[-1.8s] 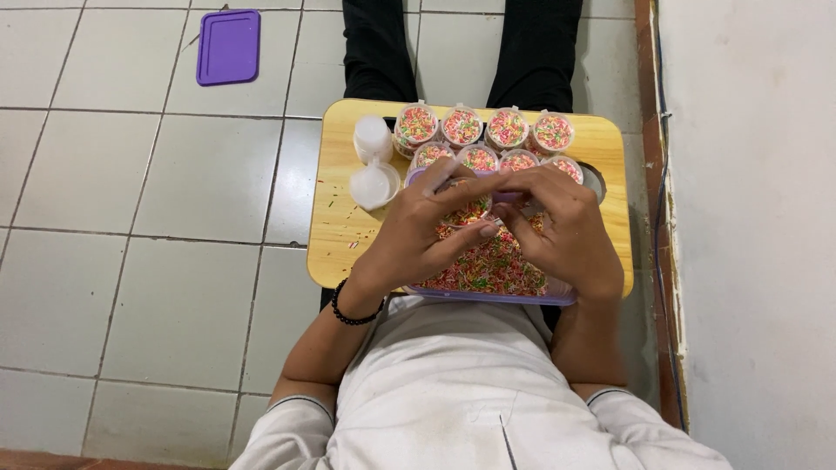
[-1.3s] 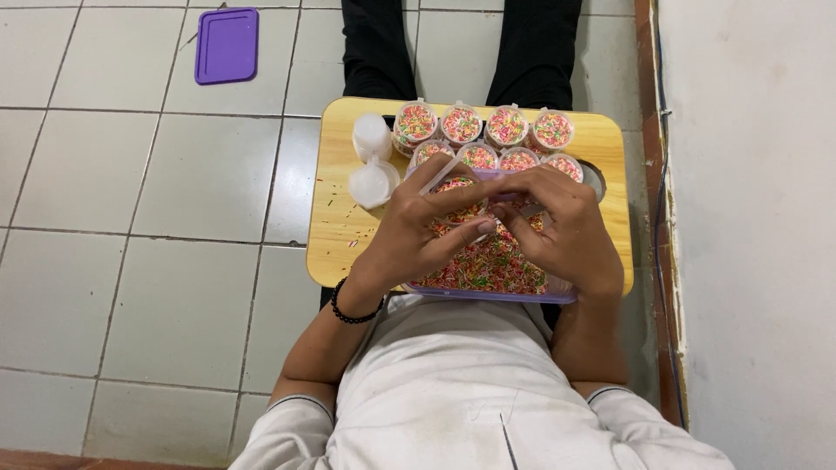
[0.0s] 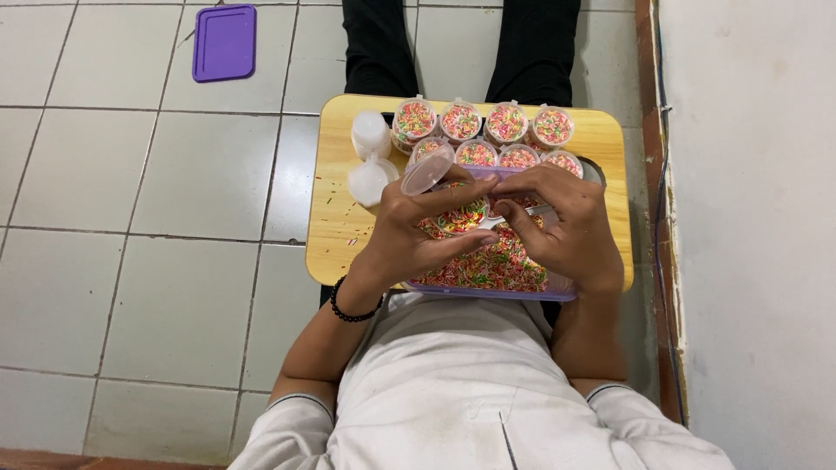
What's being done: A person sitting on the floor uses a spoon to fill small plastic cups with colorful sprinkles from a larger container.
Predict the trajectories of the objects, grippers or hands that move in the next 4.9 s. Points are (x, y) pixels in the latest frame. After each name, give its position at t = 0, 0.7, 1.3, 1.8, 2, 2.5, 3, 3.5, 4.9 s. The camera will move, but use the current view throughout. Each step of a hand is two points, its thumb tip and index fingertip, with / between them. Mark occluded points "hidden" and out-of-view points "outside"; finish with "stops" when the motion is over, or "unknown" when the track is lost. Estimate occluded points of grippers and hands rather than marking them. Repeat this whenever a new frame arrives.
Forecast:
small clear plastic cup with hinged lid: (457, 209) (455, 204) (457, 201) (461, 202) (471, 222) (485, 247) (510, 231) stops
small white spoon: (494, 222) (498, 218) (499, 219) (503, 218) (518, 213) (525, 222) (554, 212) hidden hidden
left hand: (496, 239)/(497, 183) (493, 230)/(490, 167) (495, 228)/(486, 151) (497, 235)/(494, 156) (505, 261)/(490, 146) (507, 287)/(452, 157) (514, 277)/(497, 163) (498, 237)/(502, 213) (501, 240)/(504, 225)
right hand: (493, 199)/(491, 190) (492, 199)/(491, 190) (495, 198)/(492, 190) (499, 199)/(498, 183) (493, 223)/(515, 161) (494, 256)/(550, 194) (502, 240)/(510, 221) (510, 234)/(526, 210) (508, 238)/(515, 222)

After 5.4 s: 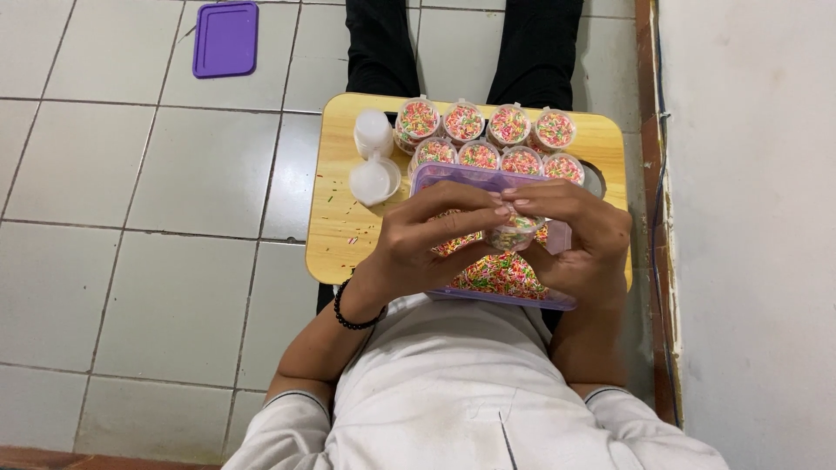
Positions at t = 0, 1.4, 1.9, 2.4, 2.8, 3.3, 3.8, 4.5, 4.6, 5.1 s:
right hand: (495, 231)/(512, 206) (506, 243)/(520, 216) (503, 240)/(523, 210) (505, 235)/(515, 217) (502, 230)/(521, 198) (506, 234)/(518, 208) (503, 234)/(517, 201) stops

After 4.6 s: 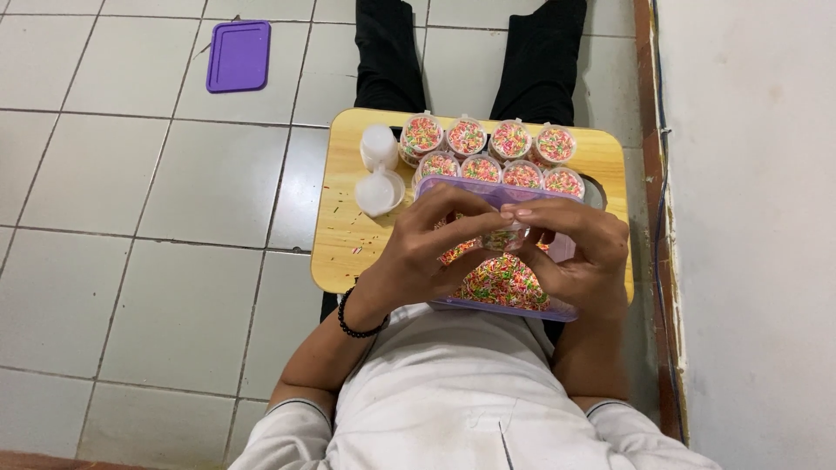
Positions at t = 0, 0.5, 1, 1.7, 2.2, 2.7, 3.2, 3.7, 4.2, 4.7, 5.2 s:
small clear plastic cup with hinged lid: (503, 235) (505, 237) (508, 236) (505, 237) (502, 237) (496, 238) (487, 243) (485, 259) (492, 258) (500, 257) (510, 226)
left hand: (501, 246)/(513, 222) (503, 251)/(511, 222) (502, 248)/(510, 223) (502, 251)/(512, 224) (504, 253)/(512, 220) (508, 258)/(518, 214) (514, 281)/(522, 208) (510, 332)/(538, 229) (526, 346)/(580, 240) (500, 317)/(564, 220) (522, 260)/(537, 181)
right hand: (501, 241)/(513, 217) (500, 242)/(519, 215) (499, 249)/(524, 212) (499, 247)/(518, 214) (505, 250)/(518, 217) (498, 251)/(512, 220) (496, 249)/(502, 232) (507, 250)/(507, 243) (503, 256)/(498, 250) (530, 244)/(523, 247) (536, 228)/(532, 231)

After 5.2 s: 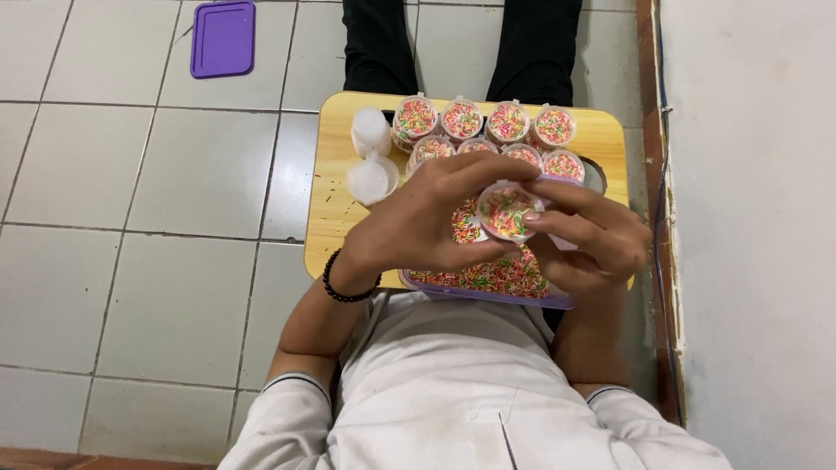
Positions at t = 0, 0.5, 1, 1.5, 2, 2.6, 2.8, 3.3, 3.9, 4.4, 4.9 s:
small clear plastic cup with hinged lid: (508, 213) (423, 98) (419, 101) stops
small white spoon: hidden (514, 221) (510, 222) (500, 224) (498, 225) (494, 224) (495, 230) (487, 228) (488, 217) (492, 226) (487, 220)
small clear plastic cup with hinged lid: (371, 129) (371, 129) (371, 129) (371, 129) (363, 135) (357, 126) (349, 123) (285, 100) (301, 127) (296, 123) (289, 130)
left hand: (522, 249)/(537, 165) (435, 125)/(425, 99) (428, 123)/(411, 100) (355, 157)/(379, 109) (373, 151)/(374, 106) (370, 141)/(368, 96) (364, 138)/(362, 91) (299, 103)/(284, 81) (286, 96)/(296, 88) (278, 94)/(275, 86) (283, 100)/(297, 88)
right hand: (535, 214)/(532, 218) (508, 223)/(532, 200) (494, 219)/(512, 204) (501, 234)/(497, 220) (508, 237)/(500, 220) (504, 231)/(498, 218) (506, 235)/(503, 223) (512, 234)/(497, 227) (501, 224)/(493, 215) (492, 231)/(500, 211) (502, 224)/(520, 233)

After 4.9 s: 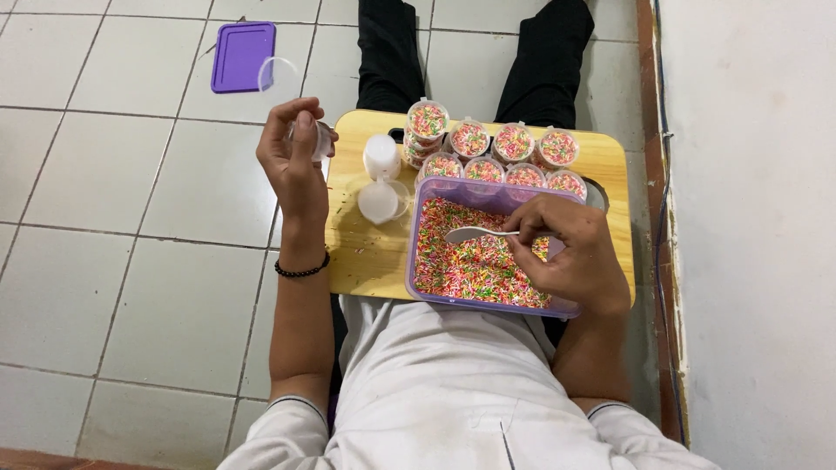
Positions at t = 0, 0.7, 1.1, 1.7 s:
small white spoon: (491, 234) (509, 237) stops
small clear plastic cup with hinged lid: (310, 141) (464, 219) (470, 230) (467, 229)
left hand: (301, 114)/(314, 103) (484, 246)/(486, 178) (489, 257)/(495, 195) (503, 251)/(481, 201)
right hand: (506, 237)/(522, 246) (505, 226)/(510, 221) (513, 215)/(509, 212) (513, 221)/(515, 219)

